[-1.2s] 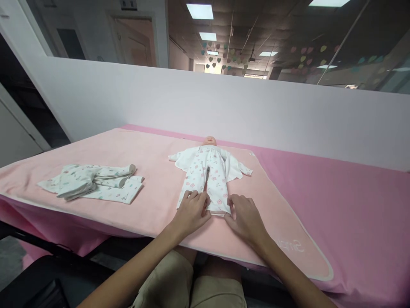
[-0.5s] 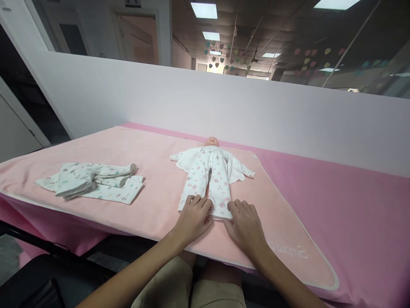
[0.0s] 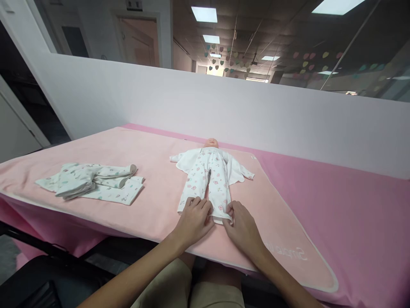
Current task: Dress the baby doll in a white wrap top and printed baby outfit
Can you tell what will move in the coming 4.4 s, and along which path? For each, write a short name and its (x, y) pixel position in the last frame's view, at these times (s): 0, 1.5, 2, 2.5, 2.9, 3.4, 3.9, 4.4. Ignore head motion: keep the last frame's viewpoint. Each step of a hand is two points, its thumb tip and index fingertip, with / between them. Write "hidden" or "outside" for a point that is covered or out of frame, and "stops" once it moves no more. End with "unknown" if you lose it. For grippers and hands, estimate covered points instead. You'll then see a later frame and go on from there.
pink-printed baby pants: (208, 181) (212, 165) (209, 180) stops
right hand: (232, 219)/(229, 214) (221, 159)/(219, 158) (222, 191)/(221, 191) (228, 184)/(227, 183) (228, 185)/(227, 186) (227, 187)/(227, 187) (225, 187)/(226, 186) (225, 189)/(225, 183)

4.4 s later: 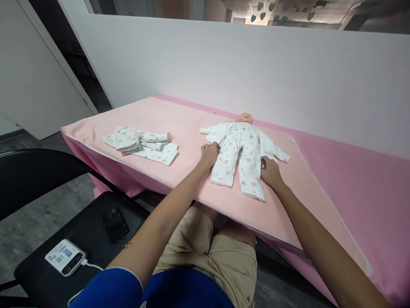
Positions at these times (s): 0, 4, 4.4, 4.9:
black smartphone: (115, 225) (166, 195) stops
left hand: (219, 150)/(220, 149) (160, 204)/(168, 202) (154, 203)/(164, 199) (158, 201)/(167, 198)
right hand: (257, 167)/(257, 162) (167, 205)/(167, 194) (169, 200)/(169, 195) (170, 199)/(172, 192)

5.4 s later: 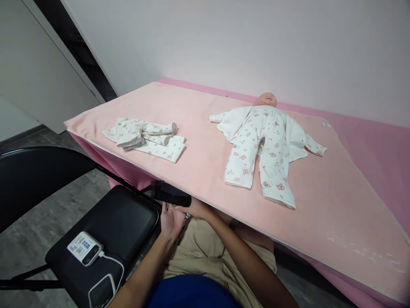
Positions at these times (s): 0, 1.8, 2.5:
black smartphone: (172, 194) (159, 199) (127, 201)
left hand: (166, 197)/(172, 188) (159, 209)/(151, 193) (129, 208)/(119, 198)
right hand: (176, 209)/(177, 194) (168, 197)/(167, 189) (185, 207)/(184, 197)

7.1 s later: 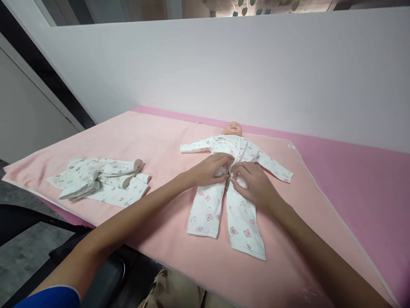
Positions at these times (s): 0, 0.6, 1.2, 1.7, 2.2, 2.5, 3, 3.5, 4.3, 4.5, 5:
left hand: (227, 174)/(230, 169) (201, 170)/(203, 167) (228, 146)/(220, 148) (231, 148)/(228, 143) (227, 135)/(223, 139) (235, 134)/(233, 135) (233, 149)/(229, 149) (232, 152)/(229, 154) (231, 151)/(231, 153) (229, 151)/(231, 153) (235, 152)/(226, 156)
right hand: (237, 177)/(238, 176) (254, 191)/(253, 187) (231, 154)/(241, 159) (239, 150)/(237, 156) (238, 139)/(245, 147) (235, 136)/(242, 143) (238, 150)/(239, 153) (233, 156)/(238, 156) (237, 153)/(237, 153) stops

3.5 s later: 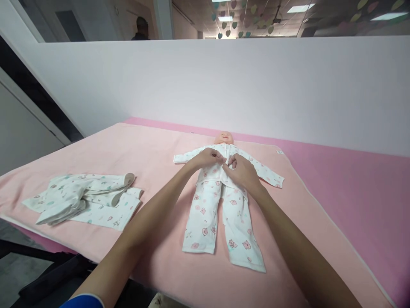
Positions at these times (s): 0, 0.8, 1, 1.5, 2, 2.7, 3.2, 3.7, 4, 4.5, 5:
left hand: (224, 161)/(222, 163) (223, 161)/(223, 163) (222, 161)/(223, 162) (227, 162)/(219, 166) (225, 160)/(221, 163) (227, 151)/(223, 154) (228, 153)/(221, 154) (227, 151)/(226, 153) stops
right hand: (226, 165)/(230, 165) (229, 162)/(229, 162) (228, 162)/(229, 161) (228, 163)/(228, 162) (228, 161)/(230, 162) (227, 151)/(234, 156) (229, 149)/(233, 155) (232, 147)/(231, 150) (231, 152)/(231, 151) stops

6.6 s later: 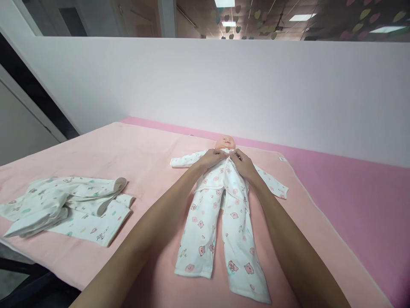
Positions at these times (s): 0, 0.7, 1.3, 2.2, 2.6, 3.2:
right hand: (230, 152)/(231, 159) (231, 154)/(231, 159) (232, 153)/(232, 159) (231, 146)/(230, 147) stops

